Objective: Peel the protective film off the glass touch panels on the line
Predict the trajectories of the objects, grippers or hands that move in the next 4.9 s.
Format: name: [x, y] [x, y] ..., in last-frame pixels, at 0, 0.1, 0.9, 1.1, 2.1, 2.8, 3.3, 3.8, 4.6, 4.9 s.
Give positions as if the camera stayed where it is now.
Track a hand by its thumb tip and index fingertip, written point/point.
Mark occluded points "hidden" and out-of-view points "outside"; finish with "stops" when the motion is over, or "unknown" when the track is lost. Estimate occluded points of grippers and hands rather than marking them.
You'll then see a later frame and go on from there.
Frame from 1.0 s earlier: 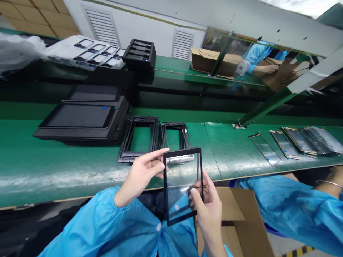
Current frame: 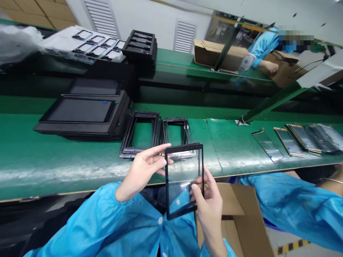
glass touch panel with black frame: [185, 181] [185, 180] [181, 191] [178, 196] [181, 184] [175, 192] [181, 190] [182, 180] [168, 187] [116, 92]
left hand: [169, 159]/[170, 144] [169, 159]/[169, 144] [168, 172]/[171, 159] [175, 184]/[185, 165] [170, 167]/[175, 151] [176, 164]/[179, 159] [175, 174]/[178, 154] [164, 162]/[163, 156] [175, 164]/[184, 148] [88, 74]/[77, 59]
right hand: [195, 182]/[203, 168] [195, 182]/[202, 168] [202, 168]/[198, 165] [193, 173]/[187, 168] [209, 177]/[205, 172] [210, 167]/[197, 167] [199, 169]/[190, 180] [223, 173]/[213, 163] [202, 166]/[198, 154] [218, 156]/[213, 153]

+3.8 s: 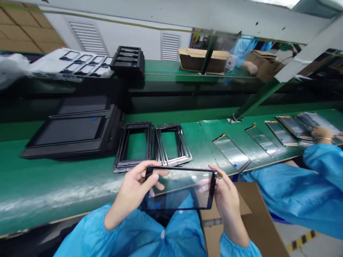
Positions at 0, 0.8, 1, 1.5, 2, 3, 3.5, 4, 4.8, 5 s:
glass touch panel with black frame: [180, 188] [164, 199] [104, 108] [98, 95] [94, 87] stops
glass touch panel: [232, 152] [232, 152] [232, 152] [232, 152] [232, 152] [213, 183] [187, 189] [188, 189] [184, 188] [185, 187]
black plastic bezel frame: [173, 144] [173, 144] [173, 144] [173, 144] [173, 144] [179, 166] [181, 182] [183, 186] [185, 185] [187, 186]
left hand: [158, 172]/[158, 166] [168, 174]/[176, 156] [73, 96]/[61, 83] unknown
right hand: [219, 174]/[209, 165] [196, 171]/[192, 159] [213, 158]/[209, 155] unknown

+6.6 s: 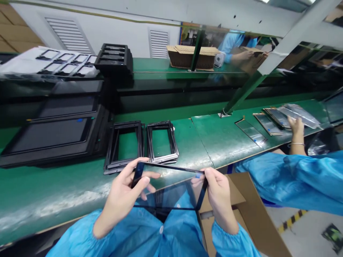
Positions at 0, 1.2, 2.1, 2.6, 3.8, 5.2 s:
glass touch panel: [169, 187] [165, 194] [173, 193] [173, 192] [55, 135] [49, 134]
glass touch panel: [251, 132] [251, 132] [251, 132] [251, 132] [251, 132] [220, 144]
black plastic bezel frame: [169, 187] [165, 194] [173, 193] [173, 192] [55, 135] [49, 135]
black plastic bezel frame: [125, 146] [125, 146] [125, 146] [125, 146] [125, 146] [127, 157]
left hand: [151, 173]/[145, 160] [166, 172]/[173, 169] [163, 177]/[166, 164] [164, 176]/[171, 164] [32, 147]/[49, 130] [110, 132]/[108, 119]
right hand: [205, 167]/[198, 173] [194, 167]/[184, 167] [209, 163]/[198, 162] [197, 177]/[195, 175] [176, 166]/[173, 157] [218, 155]/[222, 147]

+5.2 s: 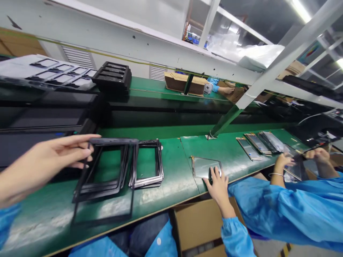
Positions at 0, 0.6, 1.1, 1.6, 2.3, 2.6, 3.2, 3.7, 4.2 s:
glass touch panel: [207, 168] [160, 232] [123, 255] outside [120, 253] outside outside hidden hidden
black plastic bezel frame: [106, 182] [146, 219] [147, 220] [147, 221] [148, 222] [154, 220] [153, 222] [149, 239] [145, 243]
left hand: [93, 153]/[95, 139] [129, 200]/[135, 180] [125, 207]/[130, 186] [126, 204]/[131, 185] [126, 206]/[133, 185] [128, 207]/[134, 186] [128, 204]/[133, 182] [127, 216]/[134, 194] [126, 214]/[135, 196]
right hand: [205, 180]/[209, 171] [188, 215]/[201, 195] [167, 221]/[177, 199] [167, 224]/[176, 199] [166, 224]/[176, 199] [166, 222]/[177, 197] [162, 221]/[174, 197] [174, 201]/[176, 184] [169, 201]/[169, 197]

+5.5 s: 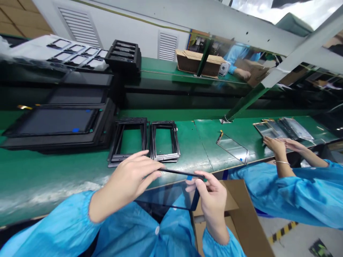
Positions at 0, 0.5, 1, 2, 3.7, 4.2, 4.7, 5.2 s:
glass touch panel: [166, 189] [159, 191] [165, 197] [171, 185] [71, 97] stops
glass touch panel: [233, 148] [233, 148] [233, 148] [233, 148] [228, 153] [214, 168] [202, 175] [169, 191]
black plastic bezel frame: [166, 189] [159, 191] [165, 197] [171, 185] [72, 98] stops
black plastic bezel frame: [129, 141] [129, 141] [129, 141] [129, 141] [126, 145] [122, 139] [125, 136] [160, 182]
left hand: [159, 174]/[164, 171] [165, 171]/[171, 166] [161, 174]/[163, 169] [157, 169]/[161, 155] [121, 125]/[118, 121] [111, 121]/[112, 115] [118, 117]/[119, 110] [143, 160]/[147, 149]
right hand: [196, 176]/[192, 173] [189, 169]/[178, 166] [195, 166]/[185, 178] [196, 174]/[194, 172] [216, 153]/[218, 149] [216, 175]/[208, 168] [210, 170]/[217, 158] [176, 176]/[182, 160]

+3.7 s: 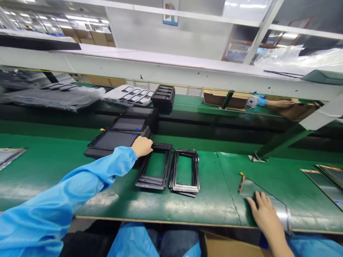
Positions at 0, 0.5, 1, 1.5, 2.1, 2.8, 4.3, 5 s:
glass touch panel: [265, 202] [245, 218] [227, 223] [188, 228] [186, 223] [187, 219] [186, 216] [186, 219]
black plastic bezel frame: [154, 166] [150, 159] [155, 158] [181, 214] [185, 220] [188, 220] [183, 217] [182, 221]
left hand: [153, 147]/[152, 144] [148, 143]/[149, 139] [155, 143]/[156, 137] [168, 186]/[172, 175] [173, 194]/[175, 180] [175, 191]/[177, 178] [172, 192]/[170, 183] [170, 194]/[170, 173]
right hand: [247, 197]/[250, 192] [247, 230]/[236, 216] [238, 219]/[247, 205] [196, 213]/[204, 195] [196, 214]/[207, 196] [197, 215]/[208, 197] [225, 209]/[216, 213] [220, 215]/[216, 209]

